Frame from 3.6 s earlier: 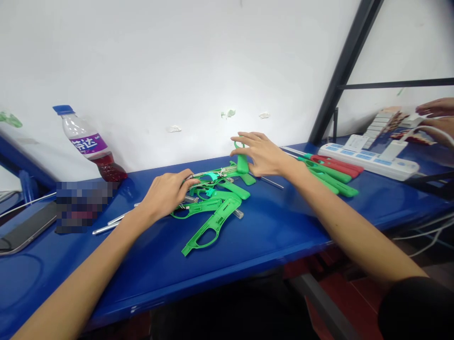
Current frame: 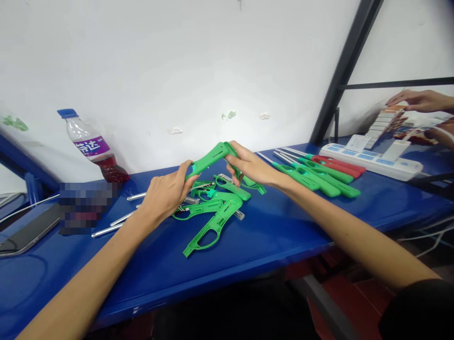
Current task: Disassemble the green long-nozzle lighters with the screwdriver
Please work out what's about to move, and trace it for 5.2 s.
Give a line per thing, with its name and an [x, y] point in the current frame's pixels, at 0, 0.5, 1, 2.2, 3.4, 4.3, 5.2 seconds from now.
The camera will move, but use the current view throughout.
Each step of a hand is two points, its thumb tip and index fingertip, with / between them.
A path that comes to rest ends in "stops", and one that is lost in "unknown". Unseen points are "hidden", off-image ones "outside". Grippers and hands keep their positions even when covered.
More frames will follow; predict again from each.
green lighter casing: [216, 155] [216, 155] [217, 156] [214, 156] [210, 171] [217, 166] [226, 171]
metal lighter nozzle with teal collar: [138, 196] [140, 199] [146, 205] [133, 193] [130, 167] [131, 167] [145, 171]
left hand: [195, 176]/[189, 164] [197, 177]/[190, 166] [200, 179]/[193, 167] [192, 174]/[188, 156] [182, 172]/[195, 158] [185, 174]/[192, 157] [199, 181]/[205, 164]
right hand: [224, 158]/[227, 160] [224, 156]/[226, 159] [226, 156]/[223, 154] [227, 161]/[226, 160] [230, 173]/[219, 169] [236, 148]/[223, 154] [225, 147]/[212, 144]

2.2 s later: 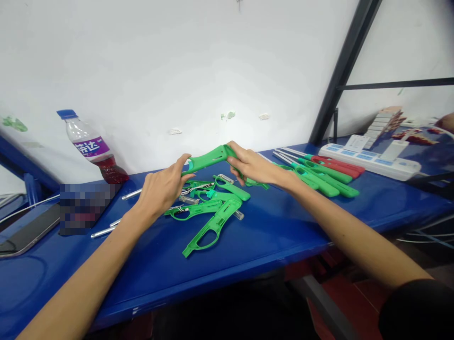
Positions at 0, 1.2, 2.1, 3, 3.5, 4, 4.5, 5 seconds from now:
green lighter casing: [214, 157] [210, 171] [217, 167] [225, 171] [228, 173] [227, 173] [226, 175] [214, 167]
metal lighter nozzle with teal collar: [133, 194] [131, 167] [131, 168] [146, 172] [151, 171] [149, 176] [151, 173] [140, 176]
left hand: [192, 175]/[188, 156] [182, 173]/[195, 158] [185, 174]/[192, 158] [199, 181]/[205, 164] [204, 183]/[211, 168] [201, 182]/[210, 168] [193, 181]/[212, 170] [189, 178]/[206, 174]
right hand: [227, 161]/[226, 160] [230, 174]/[219, 169] [235, 149]/[223, 155] [224, 147]/[211, 145] [225, 145]/[211, 163] [222, 144]/[211, 168] [216, 159]/[214, 169] [219, 177]/[210, 172]

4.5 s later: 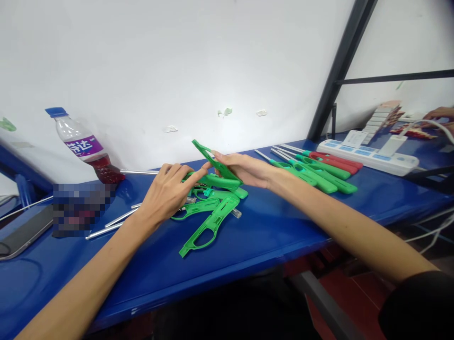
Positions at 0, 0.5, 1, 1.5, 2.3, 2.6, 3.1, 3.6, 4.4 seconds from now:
green lighter casing: [222, 173] [209, 165] [211, 182] [208, 191] [208, 192] [208, 192] [210, 190] [209, 185] [209, 183]
metal lighter nozzle with teal collar: [143, 172] [131, 175] [129, 186] [132, 203] stops
left hand: [189, 180]/[208, 168] [184, 177]/[202, 173] [178, 174]/[189, 173] [184, 179]/[195, 167] [179, 165]/[184, 162] [176, 162]/[181, 159] [184, 165]/[187, 164] [185, 164]/[186, 166] [182, 163]/[180, 164]
right hand: [210, 157]/[209, 167] [213, 176]/[204, 170] [212, 200]/[202, 182] [211, 206]/[201, 189] [212, 208]/[200, 190] [211, 210]/[200, 190] [209, 211]/[201, 190] [208, 204]/[201, 183] [205, 203]/[204, 182]

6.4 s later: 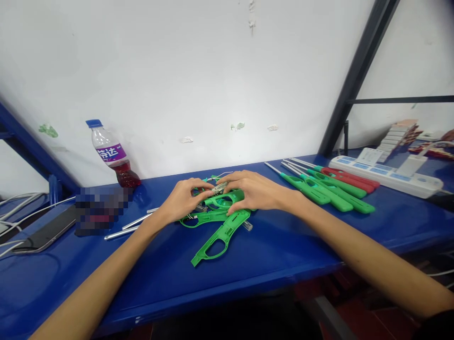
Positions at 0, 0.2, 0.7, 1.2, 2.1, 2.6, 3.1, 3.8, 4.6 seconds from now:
green lighter casing: [230, 196] [230, 196] [237, 172] [240, 166] [224, 169] [224, 173] [225, 173] [226, 171] [238, 159]
metal lighter nozzle with teal collar: hidden hidden [208, 163] [206, 156] [182, 167] [149, 191] [152, 192] [149, 190] hidden
clear lighter fuel tank: [218, 189] [220, 185] [210, 178] [206, 231] stops
left hand: [214, 192]/[217, 190] [213, 191]/[214, 193] [205, 186]/[203, 190] [198, 231]/[198, 228] [189, 172]/[195, 161] [196, 177]/[199, 169] [200, 179]/[200, 175] [196, 179]/[198, 174] [187, 186]/[182, 182]
right hand: [228, 216]/[219, 194] [229, 214]/[223, 194] [230, 192]/[230, 175] [234, 183]/[233, 167] [226, 203]/[217, 187] [226, 206]/[215, 193] [228, 202]/[217, 193] [231, 200]/[219, 190] [239, 183]/[230, 173]

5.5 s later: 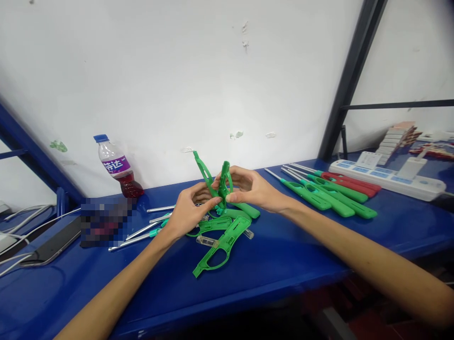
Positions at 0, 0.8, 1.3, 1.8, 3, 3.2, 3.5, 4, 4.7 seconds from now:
green lighter casing: [219, 186] [220, 185] [221, 186] [224, 189] [202, 180] [203, 181] stops
left hand: [223, 199]/[221, 186] [224, 204]/[222, 187] [226, 202]/[225, 184] [230, 207]/[233, 192] [199, 177]/[195, 176] [200, 177]/[197, 175] [201, 178]/[199, 177] [203, 181]/[200, 177] [203, 181]/[201, 181]
right hand: [226, 203]/[218, 182] [219, 193]/[220, 178] [222, 183]/[224, 175] [223, 177]/[226, 181] [237, 164]/[241, 175] [223, 192]/[221, 168] [224, 195]/[221, 185] [224, 193]/[222, 189] [226, 189]/[224, 190]

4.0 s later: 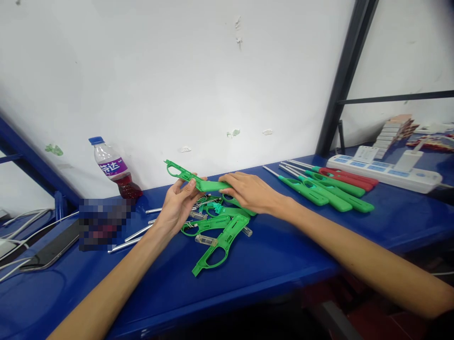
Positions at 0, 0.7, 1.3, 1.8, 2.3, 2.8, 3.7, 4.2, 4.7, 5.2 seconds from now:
green lighter casing: [201, 184] [202, 184] [203, 184] [203, 187] [203, 187] [202, 187] [201, 185] [204, 196] [209, 200] [209, 202]
left hand: [199, 180]/[196, 177] [200, 180]/[197, 181] [200, 181]/[199, 183] [201, 184]/[203, 178] [203, 184]/[202, 181] [204, 183]/[201, 181] [204, 182]/[200, 177] [205, 186]/[209, 184] [215, 191]/[214, 196] [216, 191]/[215, 198]
right hand: [221, 191]/[220, 188] [223, 188]/[221, 188] [223, 187]/[224, 192] [218, 197]/[217, 190] [220, 194]/[221, 193] [220, 192]/[222, 194] [220, 193]/[221, 193] [217, 207]/[216, 196] [215, 218]/[217, 201] [215, 219]/[218, 202]

